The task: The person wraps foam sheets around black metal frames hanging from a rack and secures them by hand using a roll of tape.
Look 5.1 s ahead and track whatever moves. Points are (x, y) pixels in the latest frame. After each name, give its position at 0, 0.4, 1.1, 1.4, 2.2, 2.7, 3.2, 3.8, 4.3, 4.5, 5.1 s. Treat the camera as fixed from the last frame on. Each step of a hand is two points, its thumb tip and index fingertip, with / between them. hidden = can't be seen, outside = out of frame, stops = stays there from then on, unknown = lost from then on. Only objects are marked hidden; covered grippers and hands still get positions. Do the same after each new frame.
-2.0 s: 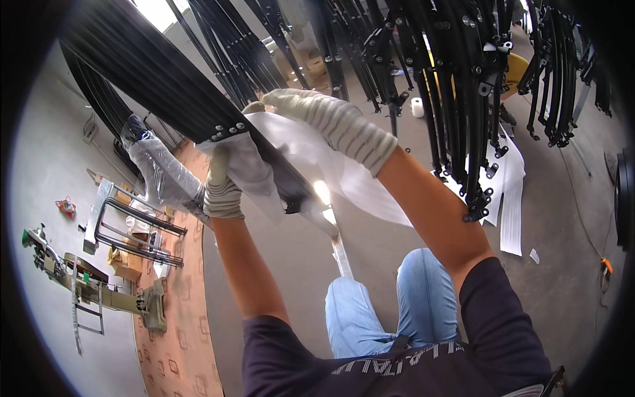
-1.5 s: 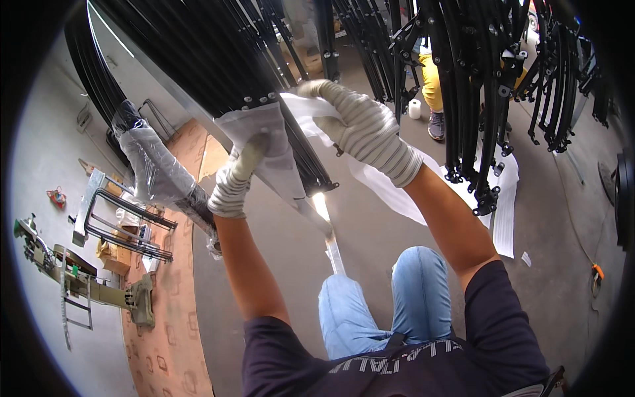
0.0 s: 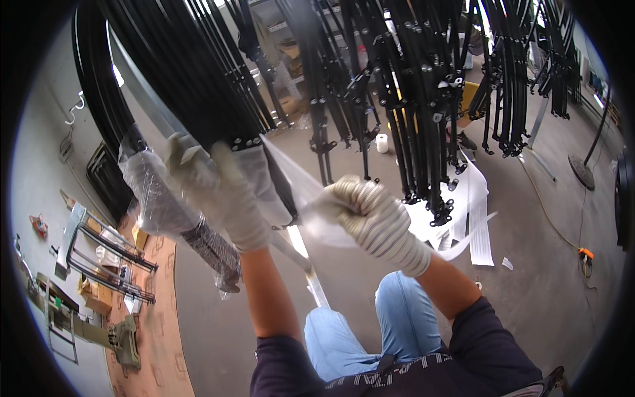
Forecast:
white foam sheet: (293, 184) (306, 201) (314, 206) (323, 208) (313, 217) (305, 218) (304, 204) (306, 201) (303, 215) (324, 213) (319, 196)
large bundle of black metal frames: (193, 84) (193, 84) (193, 84) (193, 84) (193, 84) (193, 84) (210, 93) (211, 88) (178, 83) stops
small bunch of black metal frames: (313, 79) (304, 48) (278, 4) (257, 20) (276, 76) (290, 75) (303, 80) (303, 80) (295, 72) (300, 66) (271, 78)
left hand: (217, 142)/(194, 137) (329, 65)/(322, 60) (318, 74)/(331, 64) (300, 85)/(312, 73) (306, 130)/(308, 112) (323, 128)/(317, 113) (222, 134)/(210, 120) (244, 127)/(222, 108) (306, 84)/(312, 77) (333, 93)/(337, 88) (309, 126)/(317, 113)
right hand: (324, 207)/(323, 201) (310, 210)/(308, 200) (312, 201)/(316, 188) (326, 192)/(326, 180) (321, 212)/(326, 213) (325, 220)/(325, 214) (327, 223)/(324, 213) (328, 222)/(326, 210) (315, 226)/(315, 217) (335, 207)/(331, 207) (338, 179)/(347, 179)

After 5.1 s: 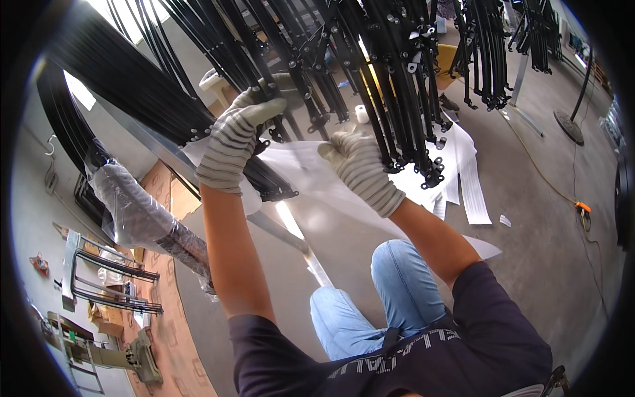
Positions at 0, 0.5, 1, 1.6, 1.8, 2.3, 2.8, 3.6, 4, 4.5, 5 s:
white foam sheet: (303, 171) (302, 174) (295, 172) (291, 168) (303, 169) (314, 163) (311, 154) (291, 153) (308, 142) (318, 160) (296, 162)
large bundle of black metal frames: (129, 84) (129, 84) (129, 84) (129, 84) (129, 84) (129, 84) (129, 84) (129, 84) (129, 84) (129, 84) (157, 88)
small bunch of black metal frames: (233, 55) (234, 55) (233, 57) (241, 58) (236, 53) (214, 51) (216, 57) (216, 57) (211, 17) (205, 44) (213, 65)
left hand: (280, 97)/(287, 83) (277, 112)/(267, 107) (269, 114)/(258, 104) (273, 101)/(274, 85) (272, 90)/(294, 83) (236, 68)/(255, 59) (239, 93)/(184, 77) (237, 127)/(206, 112) (257, 60)/(257, 44) (261, 71)/(260, 73) (223, 132)/(201, 125)
right hand: (320, 150)/(330, 149) (305, 157)/(312, 157) (300, 161)/(308, 160) (300, 162)/(305, 158) (310, 154)/(307, 147) (300, 100)/(302, 107) (293, 79)/(292, 87) (280, 86)/(277, 79) (302, 87)/(302, 78) (271, 97)/(283, 96) (257, 76)/(262, 93)

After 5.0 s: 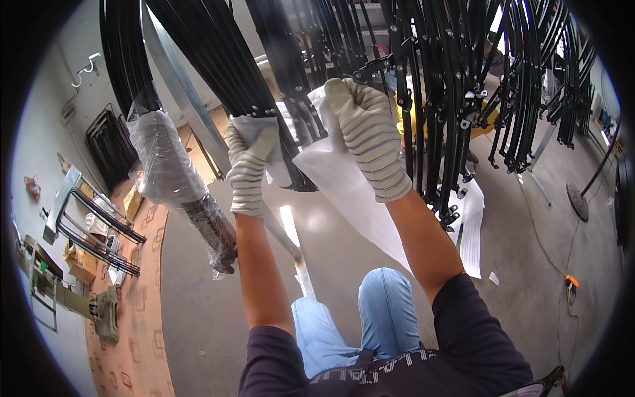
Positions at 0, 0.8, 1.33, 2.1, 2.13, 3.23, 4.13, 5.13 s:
white foam sheet: (332, 174) (333, 170) (311, 220) (321, 188) (321, 188) (327, 190) (326, 197) (323, 197)
large bundle of black metal frames: (218, 60) (245, 58) (254, 56) (240, 53) (239, 54) (247, 52) (258, 50) (278, 74)
small bunch of black metal frames: (288, 60) (289, 42) hidden hidden hidden hidden hidden hidden
left hand: (269, 124)/(248, 111) (288, 126)/(272, 115) (313, 173)/(301, 147) (237, 168)/(289, 146) (246, 166)/(289, 147) (273, 141)/(273, 143) (292, 142)/(286, 137) (342, 244)/(315, 215)
right hand: (326, 85)/(324, 102) (311, 84)/(305, 91) (254, 130)/(268, 147) (342, 118)/(329, 113) (345, 116)/(331, 111) (267, 68)/(273, 63) (279, 100)/(269, 96) (286, 142)/(295, 100)

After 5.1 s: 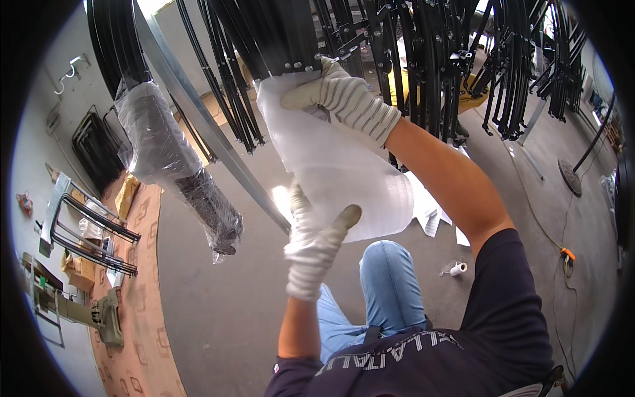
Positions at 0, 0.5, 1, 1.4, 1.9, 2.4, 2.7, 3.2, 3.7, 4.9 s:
white foam sheet: (327, 164) (312, 129) (328, 128) (320, 114) (304, 118) (303, 110) (314, 101) (314, 113) (322, 117) (307, 110)
large bundle of black metal frames: (278, 40) (316, 29) (309, 9) outside (288, 10) (274, 15) (286, 14) (274, 15) (291, 18) (284, 31)
left hand: (349, 211)/(320, 182) (267, 131)/(266, 123) (285, 95)/(260, 74) (305, 46)/(300, 33) (264, 101)/(263, 85) (278, 92)/(293, 82) (316, 113)/(318, 98) (292, 115)/(297, 93) (320, 127)/(291, 108) (309, 187)/(289, 171)
right hand: (286, 110)/(292, 70) (335, 92)/(334, 89) (327, 96)/(326, 88) (334, 70)/(314, 67) (332, 79)/(327, 53) (356, 56)/(337, 64) (329, 90)/(326, 72) (377, 160)/(370, 145) (313, 219)/(314, 200) (245, 143)/(255, 141)

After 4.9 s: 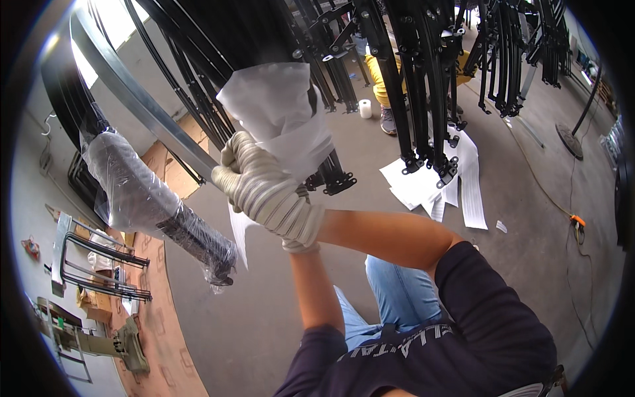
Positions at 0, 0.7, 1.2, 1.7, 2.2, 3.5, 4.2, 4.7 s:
white foam sheet: (278, 119) (279, 114) (274, 117) (276, 113) (264, 124) (253, 116) (200, 141) (224, 129)
large bundle of black metal frames: (238, 38) (239, 39) (231, 37) (233, 35) (200, 37) (176, 33) (166, 95) (167, 62)
roll of clear tape: (472, 252) (472, 252) (472, 252) (472, 252) (472, 252) (472, 252) (467, 253) (424, 225)
left hand: (295, 200)/(271, 187) (283, 113)/(279, 98) (269, 148)/(238, 121) (283, 156)/(269, 134) (249, 153)/(222, 130) (281, 159)/(263, 146) (239, 159)/(224, 151) (249, 160)/(233, 151)
right hand: (218, 168)/(228, 164) (322, 98)/(315, 111) (314, 91)/(307, 102) (300, 99)/(302, 107) (352, 112)/(323, 105) (285, 209)/(279, 183) (467, 249)/(475, 247) (435, 227)/(434, 221)

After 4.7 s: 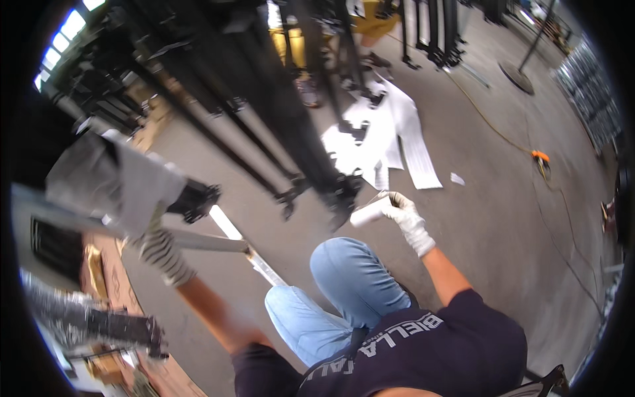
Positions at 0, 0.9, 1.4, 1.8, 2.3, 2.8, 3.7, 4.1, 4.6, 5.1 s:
white foam sheet: (114, 184) (139, 158) (158, 148) (141, 166) (138, 166) (120, 175) (124, 172) (129, 171) (127, 190) (104, 221)
large bundle of black metal frames: (40, 144) (87, 87) (105, 68) (84, 89) (81, 95) (64, 112) (72, 107) (69, 97) (55, 110) hidden
roll of clear tape: (369, 212) (172, 210) (177, 238) (182, 245) (187, 297) (134, 360) (120, 352) (86, 287) (92, 277) (105, 258)
left hand: (149, 207)/(132, 201) (160, 211)/(150, 187) (159, 201)/(160, 167) (162, 230)/(153, 180) (170, 220)/(150, 187) (175, 266)/(147, 230) (153, 253)/(128, 276) (111, 226)/(110, 206) (116, 206)/(112, 170) (112, 250)/(70, 209)
right hand: (384, 208)/(382, 199) (192, 168)/(198, 139) (191, 173)/(175, 152) (196, 195)/(189, 150) (199, 261)/(215, 211) (171, 296)/(163, 238) (145, 201)/(144, 166) (154, 188)/(142, 170) (159, 169)/(150, 153) (152, 186)/(149, 142)

